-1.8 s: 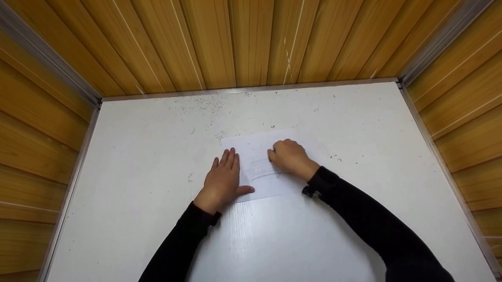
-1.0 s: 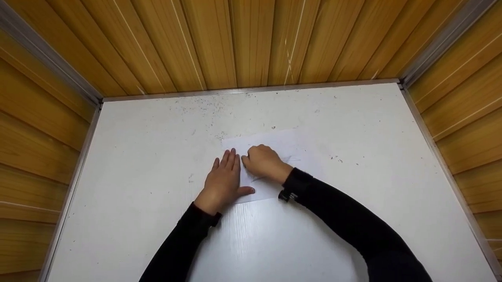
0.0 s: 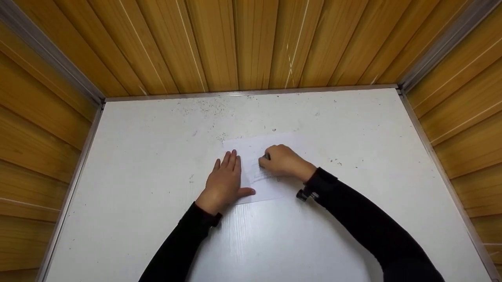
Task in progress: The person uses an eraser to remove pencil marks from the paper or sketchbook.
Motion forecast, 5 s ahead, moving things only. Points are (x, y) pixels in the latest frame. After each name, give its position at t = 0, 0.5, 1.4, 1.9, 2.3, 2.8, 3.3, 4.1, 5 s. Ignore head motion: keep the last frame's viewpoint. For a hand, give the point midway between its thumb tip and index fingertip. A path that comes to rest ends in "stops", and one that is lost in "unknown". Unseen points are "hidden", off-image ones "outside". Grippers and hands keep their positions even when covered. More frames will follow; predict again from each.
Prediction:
small dark eraser: (267, 157) (290, 152) (273, 153) (279, 151) (253, 158) (296, 150) (254, 157) (302, 149) (257, 156)
right hand: (271, 166) (290, 163) (279, 163) (283, 163) (259, 168) (299, 161) (262, 167) (305, 160) (261, 167)

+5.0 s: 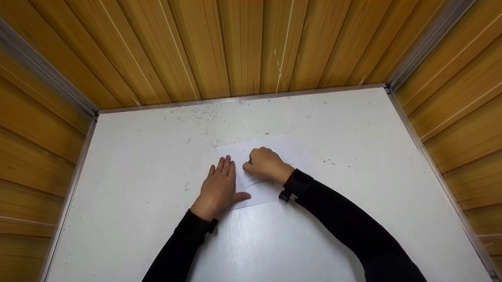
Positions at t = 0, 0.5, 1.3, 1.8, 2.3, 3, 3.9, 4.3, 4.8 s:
small dark eraser: (250, 161) (279, 154) (246, 162) (279, 154) (288, 152) (256, 160) (255, 160) (264, 158) (274, 155)
right hand: (255, 171) (282, 166) (253, 173) (284, 166) (290, 164) (262, 171) (262, 171) (270, 169) (278, 167)

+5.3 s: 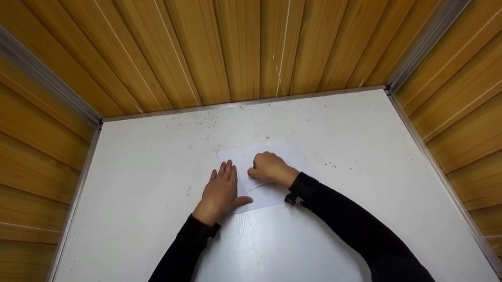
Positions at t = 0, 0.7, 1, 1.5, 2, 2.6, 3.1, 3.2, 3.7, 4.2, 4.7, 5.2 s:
small dark eraser: (255, 165) (276, 160) (245, 169) (295, 159) (246, 168) (287, 158) (253, 167) (268, 165) (280, 161) (260, 167) (290, 160) (250, 171)
right hand: (262, 177) (280, 171) (253, 180) (297, 169) (254, 178) (289, 169) (259, 177) (273, 174) (283, 171) (266, 178) (292, 172) (258, 181)

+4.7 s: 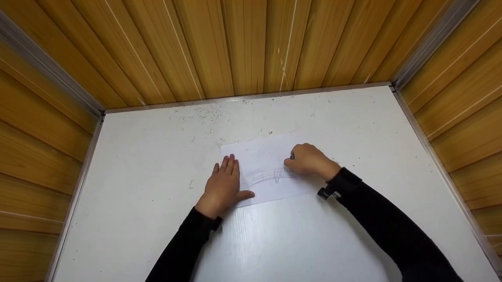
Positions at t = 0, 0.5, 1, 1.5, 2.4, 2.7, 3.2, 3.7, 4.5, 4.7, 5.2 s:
small dark eraser: (293, 156) (252, 166) (301, 155) (254, 166) (246, 169) (281, 161) (269, 165) (280, 161) (246, 170) (266, 165) (283, 161)
right hand: (294, 168) (260, 176) (302, 165) (260, 175) (253, 179) (286, 171) (273, 174) (284, 170) (255, 179) (272, 175) (287, 171)

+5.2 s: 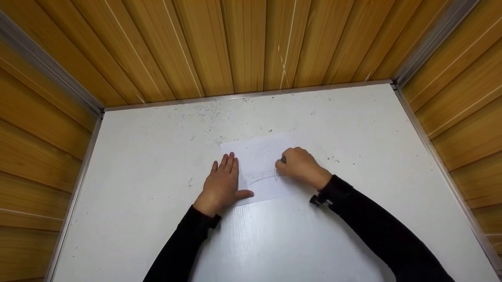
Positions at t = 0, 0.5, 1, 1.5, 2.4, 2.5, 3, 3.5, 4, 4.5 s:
small dark eraser: (283, 159) (264, 164) (294, 154) (255, 168) (244, 173) (245, 172) (308, 160) (308, 158) (308, 157) (247, 172)
right hand: (286, 169) (270, 174) (296, 164) (261, 178) (253, 181) (253, 181) (309, 170) unknown

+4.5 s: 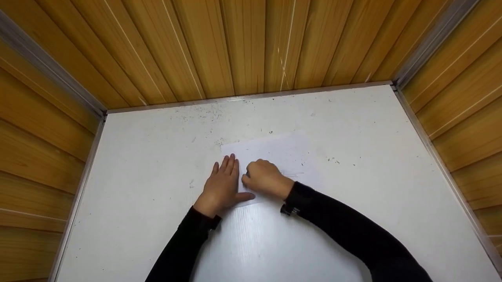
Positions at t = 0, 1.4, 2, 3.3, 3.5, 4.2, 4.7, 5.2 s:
small dark eraser: (248, 173) (292, 164) (256, 173) (258, 174) (289, 166) (244, 177) (311, 164) (245, 178)
right hand: (256, 182) (294, 174) (262, 184) (264, 183) (292, 176) (253, 185) (313, 173) (255, 187)

